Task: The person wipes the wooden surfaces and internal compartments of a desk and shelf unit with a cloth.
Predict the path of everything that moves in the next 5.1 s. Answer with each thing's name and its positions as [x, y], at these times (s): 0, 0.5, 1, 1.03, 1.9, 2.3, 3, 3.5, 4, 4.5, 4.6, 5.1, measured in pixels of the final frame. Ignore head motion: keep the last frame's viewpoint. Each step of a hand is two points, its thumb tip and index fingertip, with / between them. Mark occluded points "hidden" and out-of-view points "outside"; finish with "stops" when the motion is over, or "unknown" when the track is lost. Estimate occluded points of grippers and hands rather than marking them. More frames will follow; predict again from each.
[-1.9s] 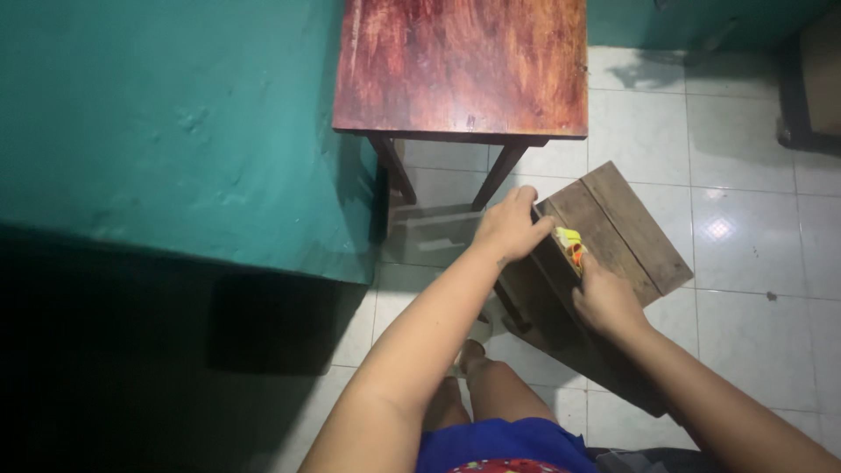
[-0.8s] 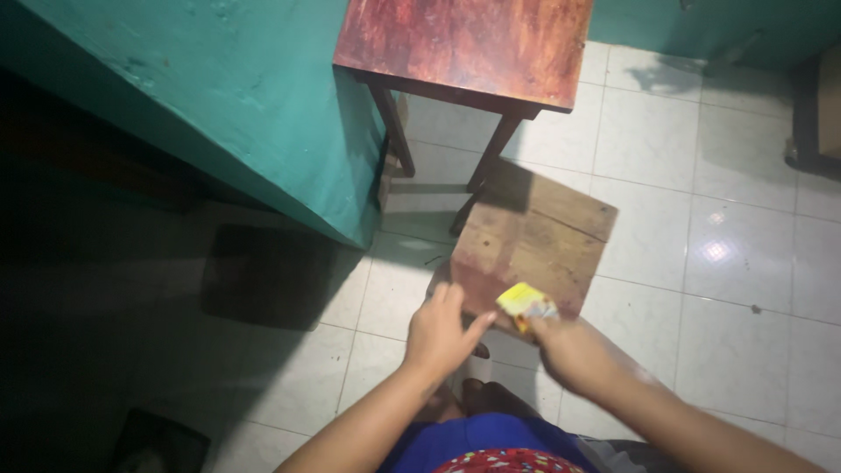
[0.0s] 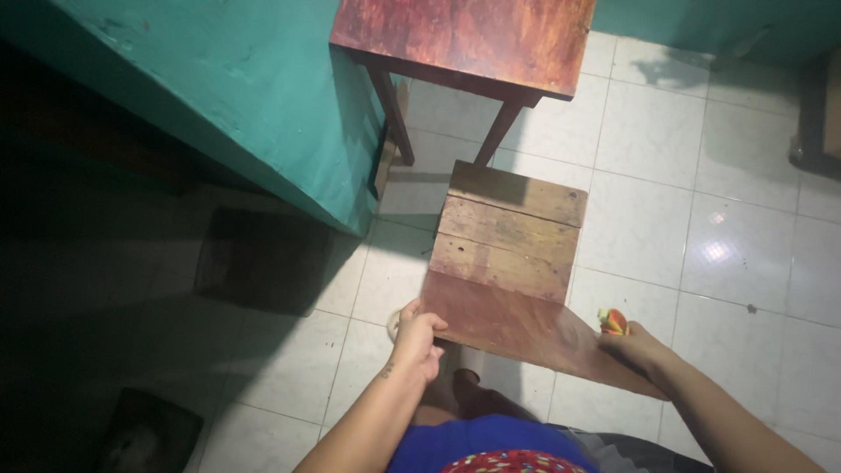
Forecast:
wooden chair: [502, 282] [488, 277] [443, 253] [441, 252] [411, 220] [408, 219] [411, 234] stops
yellow and orange cloth: [612, 322] [574, 339] [545, 261] [541, 255] [483, 252] [466, 237] [436, 239] [435, 261] [530, 274] [448, 265] [461, 266] [323, 246]
left hand: [442, 324]/[423, 297] [406, 301]/[405, 288] [368, 322]/[365, 310] [367, 320]/[364, 308] [323, 229]/[271, 218] [301, 211]/[249, 211] [309, 183]/[287, 169] [378, 252]/[363, 257] [408, 268]/[408, 267] [393, 283]/[380, 295] [365, 277]/[339, 292] [288, 253]/[262, 266]
right hand: [600, 340]/[601, 342] [557, 347]/[549, 371] [538, 278]/[535, 277] [536, 270]/[532, 269] [478, 266]/[476, 273] [465, 247]/[461, 252] [444, 250]/[446, 256] [440, 253]/[426, 252] [523, 269]/[512, 269] [456, 284]/[444, 278] [461, 283]/[452, 282] [340, 250]/[325, 267]

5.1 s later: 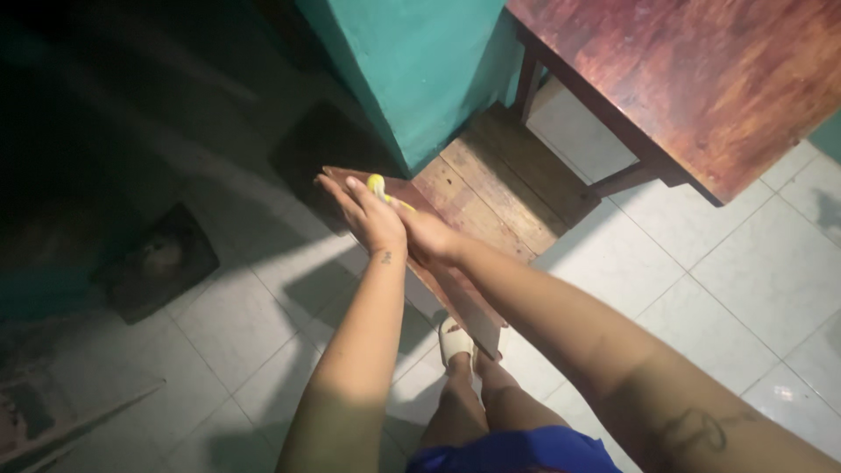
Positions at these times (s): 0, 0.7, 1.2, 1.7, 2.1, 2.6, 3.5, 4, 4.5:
yellow and orange cloth: [384, 192] [429, 235] [449, 260] [487, 297] [542, 310] [688, 252] [792, 153] [786, 143] [720, 198]
left hand: [350, 180]/[321, 177] [359, 177]/[332, 176] [367, 169]/[333, 173] [372, 168]/[333, 172] [393, 158]/[339, 161] [658, 217]/[642, 181] [702, 224]/[695, 196] [711, 209]/[698, 210] [700, 207]/[666, 181]
right hand: [397, 205]/[374, 213] [425, 241]/[416, 246] [444, 274]/[433, 261] [492, 306]/[483, 304] [579, 291]/[558, 286] [740, 240]/[717, 227] [797, 143]/[772, 126] [811, 133]/[775, 122] [738, 166]/[706, 163]

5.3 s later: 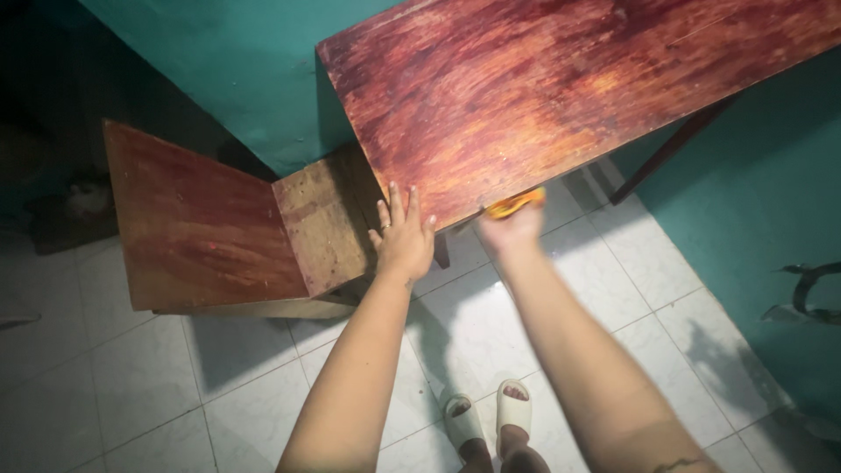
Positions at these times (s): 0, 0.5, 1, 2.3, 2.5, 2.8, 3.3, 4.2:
yellow and orange cloth: [515, 204] [453, 239] [504, 214] [511, 206] [474, 222] [558, 181] [562, 179] [604, 177]
left hand: [433, 220]/[414, 188] [435, 221]/[410, 187] [431, 216]/[433, 222] [427, 215]/[432, 223] [427, 215]/[433, 220] [428, 216]/[434, 222] [424, 218]/[427, 225] [424, 221]/[419, 220]
right hand: [531, 185]/[505, 166] [462, 217]/[435, 199] [514, 197]/[492, 179] [528, 178]/[505, 161] [499, 189]/[476, 175] [572, 160]/[540, 145] [583, 154]/[553, 132] [639, 160]/[598, 128]

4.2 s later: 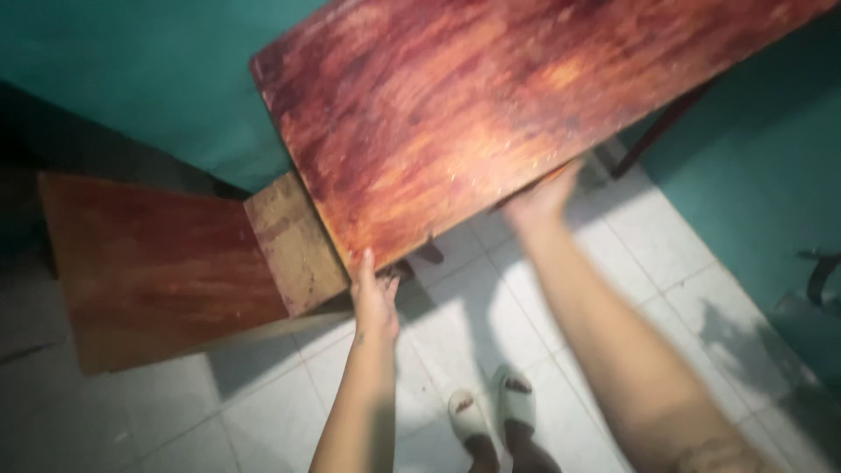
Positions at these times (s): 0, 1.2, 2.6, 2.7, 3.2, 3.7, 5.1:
yellow and orange cloth: [552, 175] [571, 164] [554, 177] [573, 163] [587, 157] [629, 136] [629, 138]
left hand: [365, 255]/[367, 248] [454, 215]/[458, 209] [455, 212]/[455, 205] [458, 208]/[459, 203] [493, 179]/[492, 183] stops
right hand: [585, 151]/[537, 121] [580, 150]/[549, 135] [596, 153]/[560, 137] [613, 143]/[573, 127] [633, 143]/[589, 120] [666, 123]/[624, 103] [680, 122]/[635, 94]

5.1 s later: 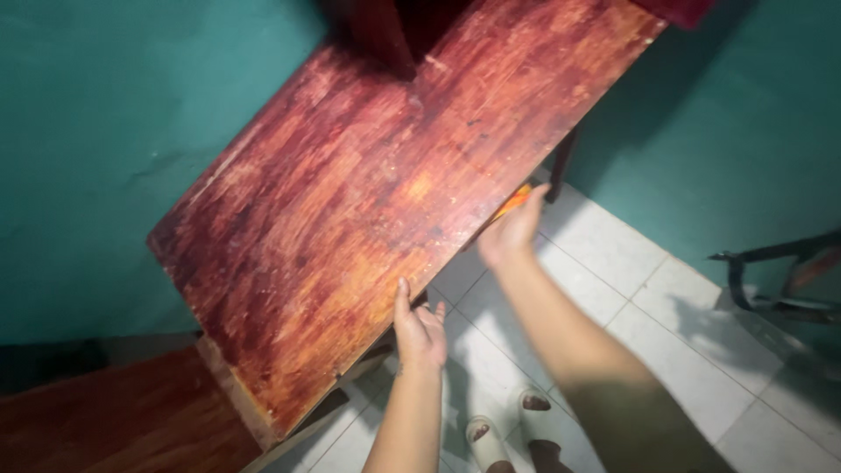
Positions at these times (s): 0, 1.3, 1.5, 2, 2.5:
yellow and orange cloth: [514, 201] [497, 215] [495, 223] [380, 329] [345, 355]
left hand: [398, 282]/[406, 274] [399, 302]/[409, 300] [371, 368]/[376, 348] [281, 416]/[268, 386] [276, 415]/[260, 394]
right hand: [550, 180]/[507, 157] [530, 195]/[492, 174] [520, 209]/[484, 184] [394, 311]/[371, 293] [325, 384]/[323, 360]

